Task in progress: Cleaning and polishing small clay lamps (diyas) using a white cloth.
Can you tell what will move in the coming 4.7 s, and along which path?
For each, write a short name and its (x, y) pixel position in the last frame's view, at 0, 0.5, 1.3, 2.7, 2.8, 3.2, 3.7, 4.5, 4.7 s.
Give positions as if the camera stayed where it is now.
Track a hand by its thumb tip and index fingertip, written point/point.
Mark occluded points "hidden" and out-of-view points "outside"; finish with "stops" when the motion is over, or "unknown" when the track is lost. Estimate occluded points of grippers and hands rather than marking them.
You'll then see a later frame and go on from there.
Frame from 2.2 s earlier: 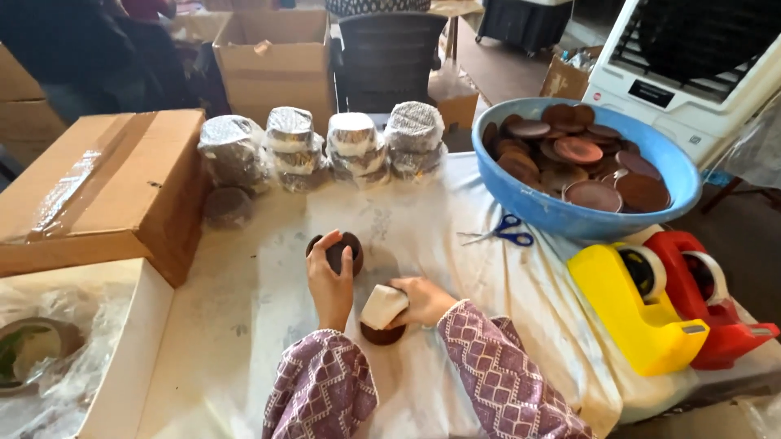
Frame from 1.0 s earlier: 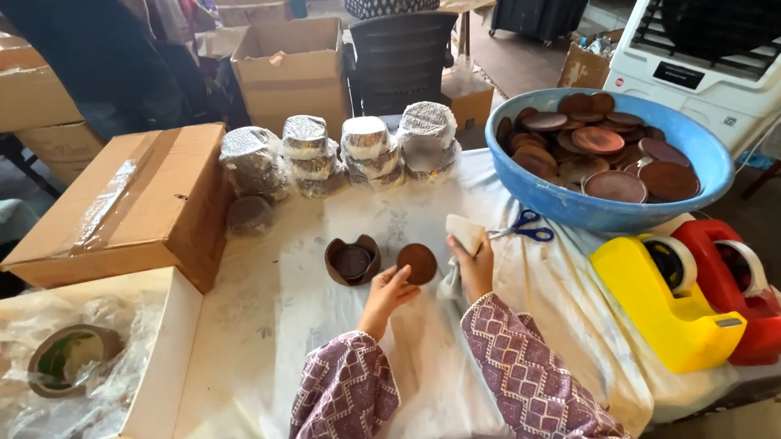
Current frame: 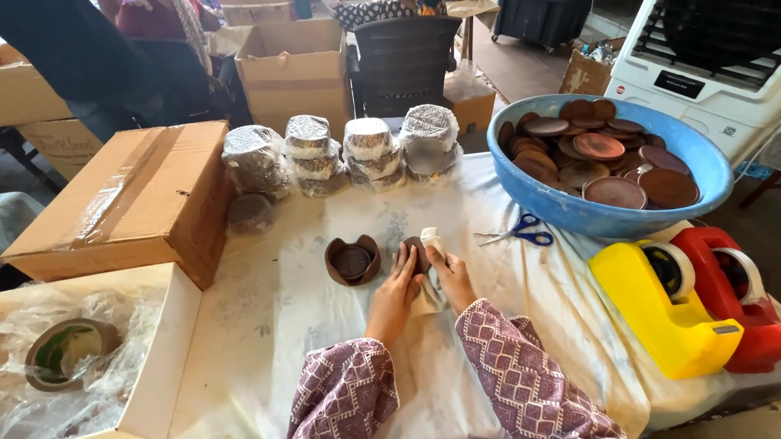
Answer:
white cloth: (431, 254) (449, 257) (405, 266) (432, 255) (408, 260) (422, 254) (454, 253) (430, 252) (438, 253)
round brown disc: (415, 255) (424, 255) hidden (410, 266) (411, 266) (415, 265) (420, 264) (436, 262) (416, 252)
left hand: (420, 278)/(415, 247) (410, 267)/(396, 241) (384, 262)/(417, 257) (406, 264)/(415, 256) (399, 261)/(417, 254) (407, 267)/(419, 248) (417, 266)/(410, 246) (449, 301)/(426, 248) (443, 293)/(415, 246)
right hand: (431, 250)/(424, 259) (446, 246)/(439, 246) (406, 278)/(412, 241) (433, 260)/(429, 245) (413, 272)/(410, 249) (416, 265)/(428, 230) (438, 250)/(436, 241) (438, 249)/(427, 239) (433, 256)/(423, 249)

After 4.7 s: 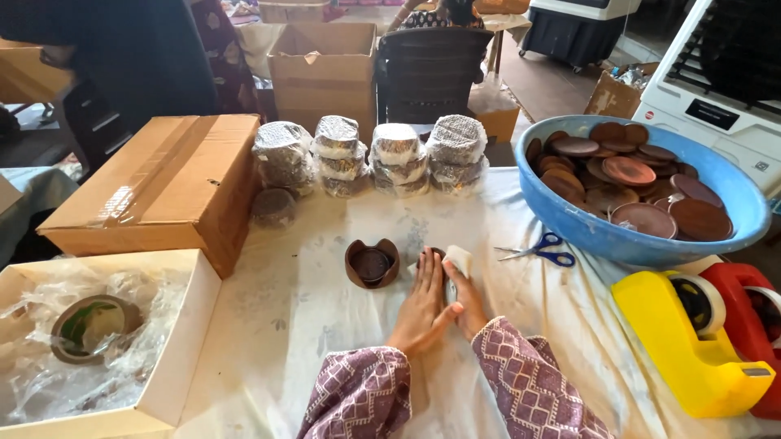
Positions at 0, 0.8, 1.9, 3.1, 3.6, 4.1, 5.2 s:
white cloth: (456, 263) (455, 259) (423, 284) (468, 276) (467, 277) (465, 277) (477, 297)
round brown disc: (436, 260) (443, 270) hidden (373, 248) (377, 261) stops
left hand: (460, 303)/(435, 254) (441, 281)/(433, 254) (408, 263)/(432, 257) (401, 261)/(363, 227) (381, 264)/(370, 247) (383, 283)/(379, 270) (462, 301)/(458, 288)
right hand: (452, 266)/(442, 257) (459, 258)/(442, 254) (423, 291)/(424, 255) (467, 253)/(461, 253) (464, 255)/(460, 253) (463, 256)/(458, 254) (553, 182)/(554, 159)

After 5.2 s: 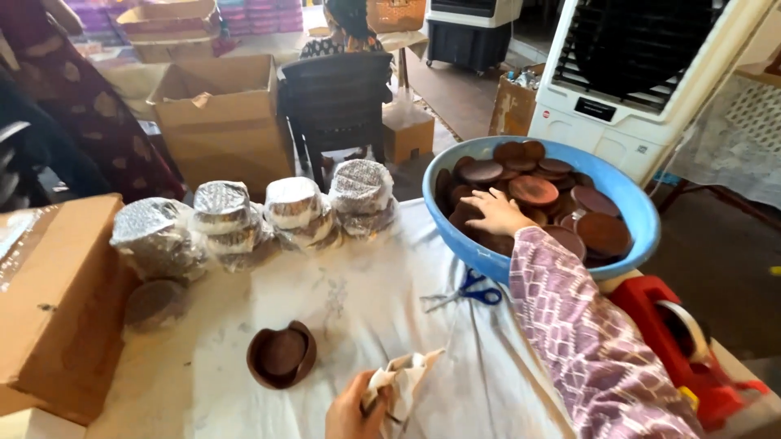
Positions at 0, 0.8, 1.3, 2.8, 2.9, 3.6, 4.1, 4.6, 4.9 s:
white cloth: (403, 380) (407, 381) (411, 382) (402, 394) (395, 405) outside (367, 429) (282, 411) (308, 379)
round brown carved disc: hidden hidden hidden (406, 194) (377, 287) (302, 389) (277, 382) (286, 380) (291, 378)
left hand: (386, 389)/(380, 373) (387, 394)/(383, 376) (386, 395)/(383, 377) (384, 409)/(379, 384) (374, 403)/(355, 366) (322, 389)/(299, 362) (225, 375)/(271, 336) (302, 363)/(337, 338) (295, 378)/(324, 337)
right hand: (467, 219)/(464, 193) (475, 183)/(469, 183) (483, 222)/(485, 194) (422, 186)/(427, 191) (391, 269)/(390, 273) (353, 353)/(353, 339) (365, 431)/(354, 416) (300, 410)/(295, 374) (323, 386)/(313, 339)

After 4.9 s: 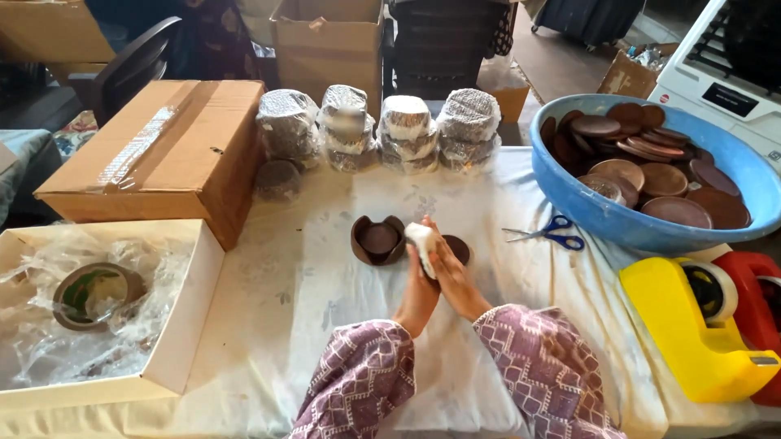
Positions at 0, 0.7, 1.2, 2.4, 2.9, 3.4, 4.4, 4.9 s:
white cloth: (421, 244) (433, 238) (458, 232) (469, 227) (444, 228) (455, 231) (463, 241) (476, 227)
round brown carved disc: (404, 243) (413, 244) (430, 251) (442, 248) (439, 244) (437, 240) (455, 244) (447, 242)
left hand: (405, 246)/(428, 226) (451, 272)/(416, 213) (431, 244)/(435, 236) (441, 250)/(431, 228) (423, 251)/(440, 238) (468, 276)/(438, 229) (476, 283)/(458, 235) (452, 262)/(431, 219)
right hand: (430, 255)/(422, 223) (434, 254)/(425, 249) (459, 237)/(463, 227) (462, 232)/(460, 225) (434, 247)/(451, 211) (453, 237)/(444, 239) (480, 232)/(453, 232) (471, 231)/(465, 231)

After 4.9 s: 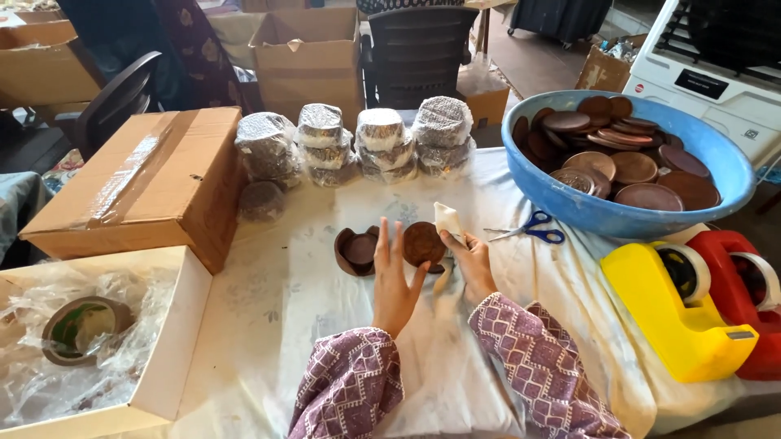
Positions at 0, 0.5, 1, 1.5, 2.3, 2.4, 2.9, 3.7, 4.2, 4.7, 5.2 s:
white cloth: (448, 227) (441, 256) (445, 257) (465, 246) (436, 243) (440, 239) (437, 244) (440, 233) (439, 246) (443, 239) (472, 241)
round brown carved disc: (422, 244) (434, 255) (431, 263) (426, 258) (417, 252) (417, 256) (432, 254) (421, 254) (439, 256) (429, 264) (363, 242)
left hand: (426, 263)/(401, 223) (440, 272)/(421, 232) (429, 263)/(408, 231) (419, 256)/(427, 253) (424, 263)/(393, 224) (425, 264)/(406, 236) (435, 277)/(428, 246) (426, 266)/(418, 249) (444, 283)/(438, 247) (444, 285)/(415, 232) (389, 250)/(337, 224)
right hand: (444, 231)/(439, 232) (441, 239)/(430, 236) (441, 232)/(429, 240) (458, 225)/(454, 233) (431, 243)/(424, 242) (430, 244)/(428, 246) (449, 235)/(426, 238) (434, 240)/(432, 253) (458, 233)/(429, 239) (437, 243)/(430, 243) (475, 221)/(465, 235)

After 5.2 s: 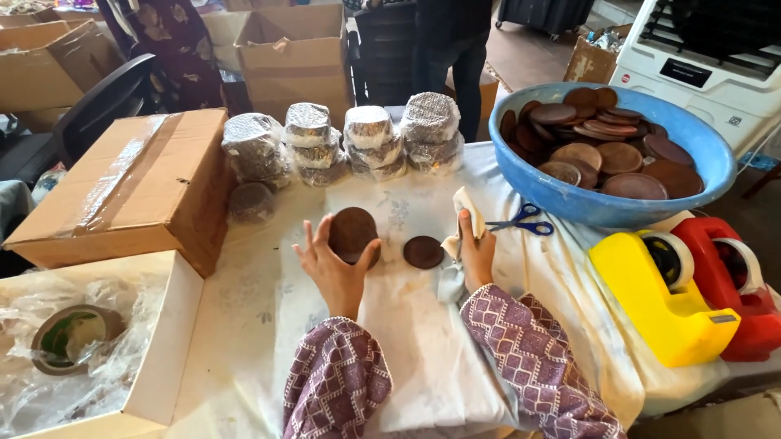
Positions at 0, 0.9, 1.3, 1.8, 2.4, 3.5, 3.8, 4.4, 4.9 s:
white cloth: (463, 232) (419, 254) (426, 244) (426, 252) (423, 240) (424, 239) (424, 242) (423, 247) (438, 255)
round brown disc: (423, 251) (423, 251) (414, 248) (403, 250) (409, 258) (415, 254) (406, 254) (428, 262) (420, 262)
left hand: (381, 244)/(328, 219) (347, 250)/(319, 227) (346, 246)/(318, 228) (415, 274)/(394, 225) (425, 283)/(402, 230) (419, 274)/(414, 239) (423, 273)/(376, 229) (432, 288)/(421, 245) (427, 289)/(410, 235)
right hand: (464, 212)/(456, 227) (410, 273)/(424, 237) (413, 265)/(429, 240) (421, 244)/(410, 246) (423, 239)/(411, 244) (419, 243)/(411, 246) (420, 244)/(415, 246) (441, 233)/(414, 245) (436, 236)/(430, 239)

